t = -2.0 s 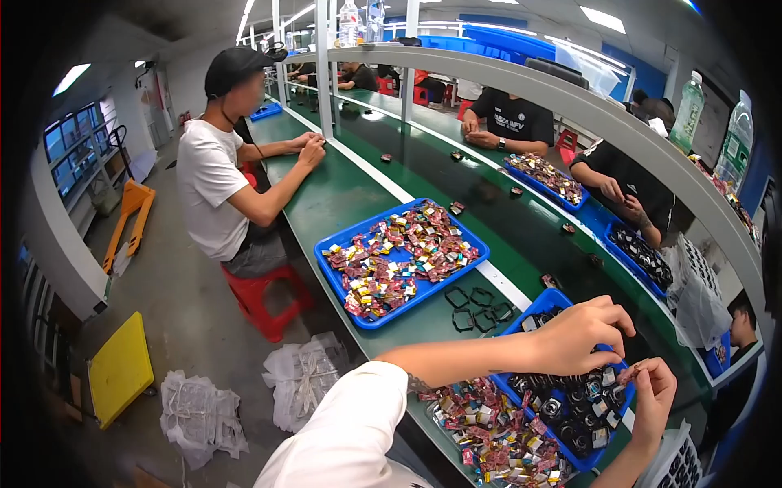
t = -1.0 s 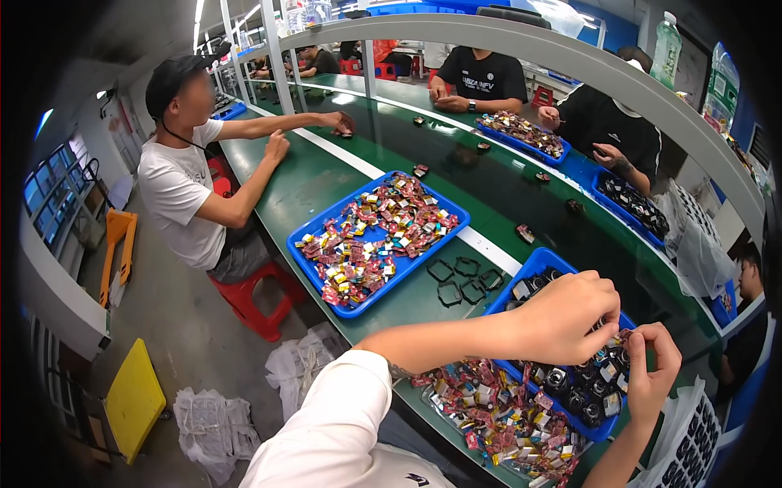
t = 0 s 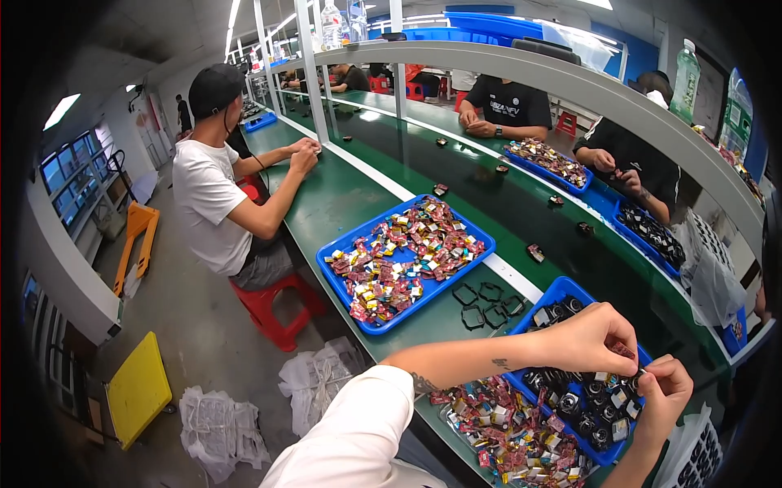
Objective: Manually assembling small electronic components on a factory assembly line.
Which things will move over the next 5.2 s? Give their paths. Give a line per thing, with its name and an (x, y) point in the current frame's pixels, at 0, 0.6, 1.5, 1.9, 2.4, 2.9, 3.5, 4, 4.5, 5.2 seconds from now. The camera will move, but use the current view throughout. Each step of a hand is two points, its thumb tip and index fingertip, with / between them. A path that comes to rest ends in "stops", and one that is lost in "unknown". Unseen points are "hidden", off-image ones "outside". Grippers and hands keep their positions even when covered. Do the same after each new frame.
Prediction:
red circuit board with battery: (624, 353) (618, 369) (589, 317) (584, 327) (584, 325) (615, 335) (618, 345) (606, 265) (574, 281) (558, 264)
black watch case: hidden hidden hidden (611, 344) (612, 342) (626, 344) (627, 349) (615, 269) (578, 284) (561, 267)
left hand: (630, 372)/(623, 365) (624, 374)/(620, 371) (621, 340)/(616, 341) (616, 340)/(614, 338) (621, 339)/(616, 337) (625, 347)/(621, 340) (626, 349)/(624, 336) (618, 268)/(605, 271) (579, 279)/(566, 266) (530, 386)/(541, 380)
right hand: (640, 371)/(645, 374) (644, 365)/(634, 373) (593, 363)/(597, 349) (622, 353)/(627, 334) (624, 352)/(629, 336) (644, 346)/(647, 338) (637, 356)/(645, 347) (668, 350)/(675, 336) (678, 353)/(680, 344) (633, 366)/(634, 361)

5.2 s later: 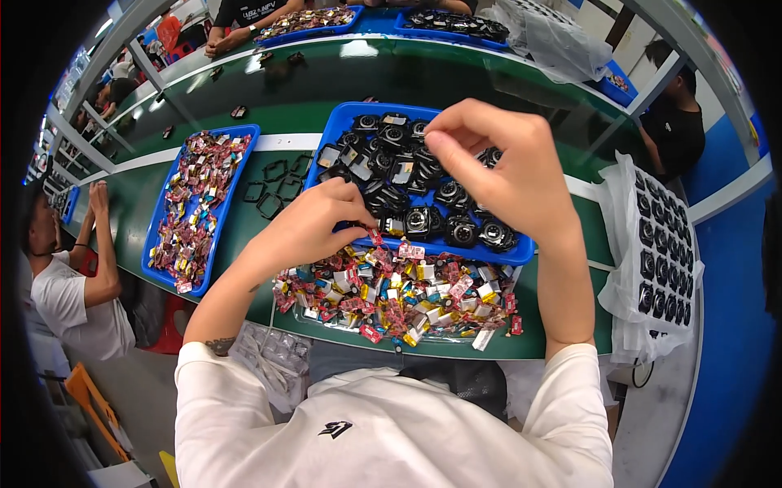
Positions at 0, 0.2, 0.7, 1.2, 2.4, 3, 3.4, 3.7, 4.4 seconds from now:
red circuit board with battery: (374, 235) (388, 225) (420, 150) (377, 276) (330, 324) (370, 298) (422, 278) (411, 275) (421, 269)
black watch case: (514, 216) (514, 216) (514, 216) (514, 216) (514, 216) (517, 202) (466, 263) (444, 269) (444, 262)
left hand: (360, 234)/(368, 221) (378, 223)/(379, 215) (415, 157)/(413, 139) (403, 295)/(408, 261) (335, 332)/(336, 326) (395, 303)/(396, 305) (443, 281)/(447, 281) (429, 275)/(431, 276) (427, 281)/(433, 258)
right hand: (439, 139)/(441, 133) (420, 197)/(424, 175) (437, 167)/(440, 160) (418, 282)/(419, 270) (365, 315)/(368, 307) (524, 227)/(538, 216) (471, 265)/(474, 237) (448, 280)/(451, 248) (448, 263)/(450, 243)

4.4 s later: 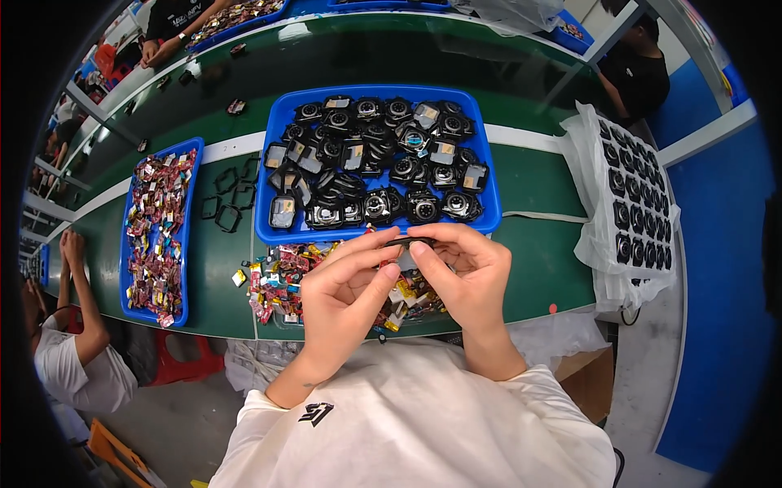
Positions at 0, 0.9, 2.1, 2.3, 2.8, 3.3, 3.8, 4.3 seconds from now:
red circuit board with battery: (386, 265) (390, 268) (338, 76) (257, 108) stops
black watch case: (409, 250) (416, 265) (347, 79) (262, 109) stops
red circuit board with battery: hidden hidden hidden hidden (378, 241) (365, 283) (365, 292) (361, 300)
left hand: (396, 270)/(398, 244) (379, 273)/(375, 264) (341, 77)/(323, 81) (345, 57)/(332, 68) (367, 261)/(372, 243) (356, 293)/(350, 281) (357, 295)/(348, 282) (366, 306)/(365, 297)
right hand: (414, 247)/(413, 226) (403, 265)/(411, 255) (447, 260)/(453, 244) (440, 259)/(441, 249) (404, 263)/(406, 243) (386, 284)/(387, 276) (385, 298)/(382, 288) (396, 286)/(388, 273)

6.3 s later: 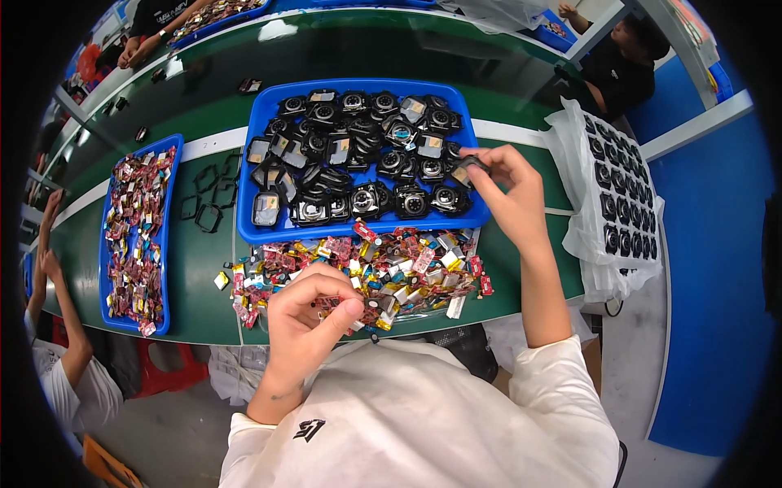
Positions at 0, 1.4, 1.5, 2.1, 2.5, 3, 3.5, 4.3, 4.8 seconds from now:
red circuit board with battery: (336, 307) (356, 264) (356, 264) (363, 268) (382, 263) (403, 267) (390, 231) (319, 70) (319, 70)
black watch case: (468, 171) (387, 253) (387, 253) (390, 258) (404, 257) (420, 259) (409, 224) (328, 69) (328, 69)
left hand: (360, 304)/(356, 301) (375, 259)/(371, 256) (375, 259)/(371, 257) (377, 254)/(372, 247) (370, 273)/(363, 263) (386, 279)/(381, 268) (379, 223)/(366, 220) (323, 54)/(312, 51) (347, 245)/(356, 231)
right hand: (473, 170)/(479, 166) (387, 274)/(375, 233) (388, 274)/(375, 233) (393, 263)/(379, 236) (406, 254)/(392, 230) (403, 263)/(404, 242) (424, 245)/(427, 219) (448, 222)/(441, 199) (386, 260)/(389, 235)

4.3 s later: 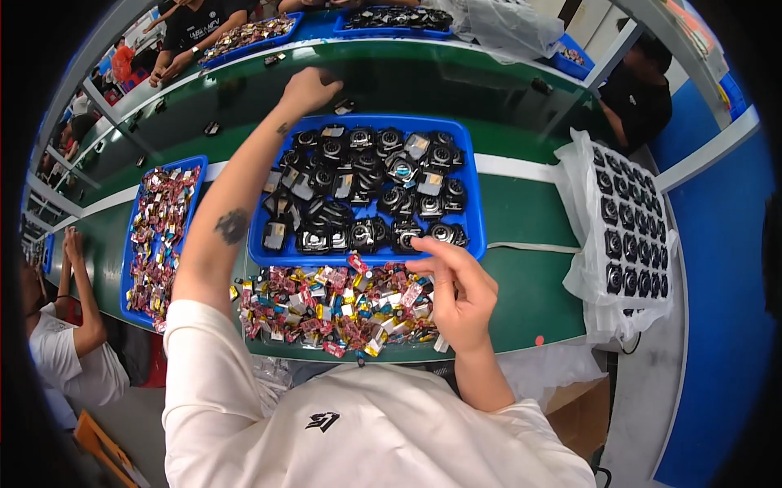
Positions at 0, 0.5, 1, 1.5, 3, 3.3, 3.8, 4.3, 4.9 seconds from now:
red circuit board with battery: (357, 262) (356, 270) (356, 278) (330, 275) (325, 327) (324, 330) (331, 326) (329, 317) (330, 301)
black watch case: (446, 234) (446, 234) (446, 234) (446, 234) (446, 234) (446, 234) (446, 234) (404, 271) (369, 284)
left hand: (342, 89)/(334, 85) (346, 273)/(355, 261) (358, 283)/(353, 271) (323, 280)/(320, 276) (357, 332)/(359, 324) (351, 336)/(351, 330) (348, 331)/(346, 322) (354, 319)/(352, 311) (361, 295)/(359, 287)
right hand: (440, 260)/(433, 238) (378, 290)/(382, 268) (376, 281)/(380, 275) (383, 282)/(379, 258) (377, 324)/(378, 329) (413, 286)/(415, 278) (457, 242)/(466, 217) (404, 284)/(410, 257) (373, 293)/(381, 255)

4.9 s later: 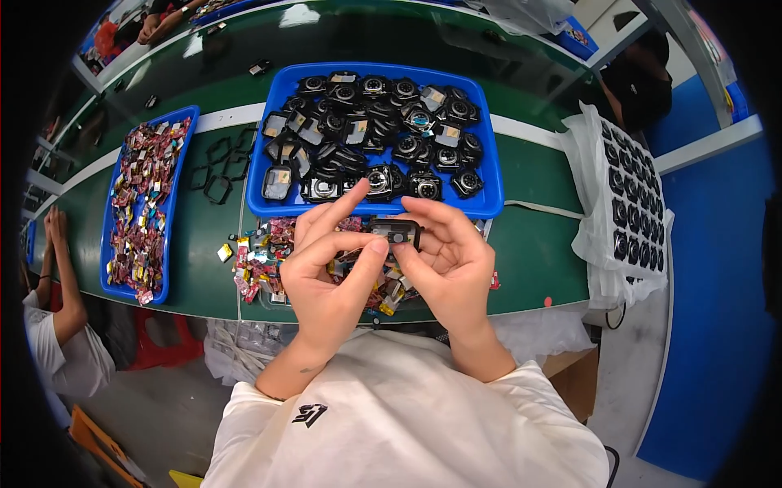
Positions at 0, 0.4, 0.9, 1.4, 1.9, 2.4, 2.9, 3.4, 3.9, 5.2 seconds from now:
red circuit board with battery: (364, 248) (358, 249) (379, 253) (396, 260) (385, 251) (400, 76) (381, 62) (386, 57) stops
black watch case: (396, 233) (393, 234) (402, 239) (421, 247) (412, 254) (411, 95) (387, 65) (393, 58) stops
red circuit board with battery: hidden hidden hidden hidden hidden hidden hidden hidden (392, 215) (392, 282)
left hand: (382, 247)/(380, 238) (384, 241)/(384, 234) (389, 255)/(386, 239) (390, 275)/(388, 262) (385, 265)/(371, 243) (386, 82)/(370, 85) (377, 62)/(361, 51) (399, 201)/(402, 187) (384, 223)/(377, 215) (380, 291)/(380, 277)
right hand: (396, 244)/(405, 202) (399, 245)/(401, 211) (419, 237)/(423, 211) (412, 244)/(423, 226) (398, 261)/(413, 245) (474, 220)/(473, 247) (470, 213)/(465, 190) (486, 212)/(485, 204) (455, 220)/(454, 210) (400, 276)/(390, 252)

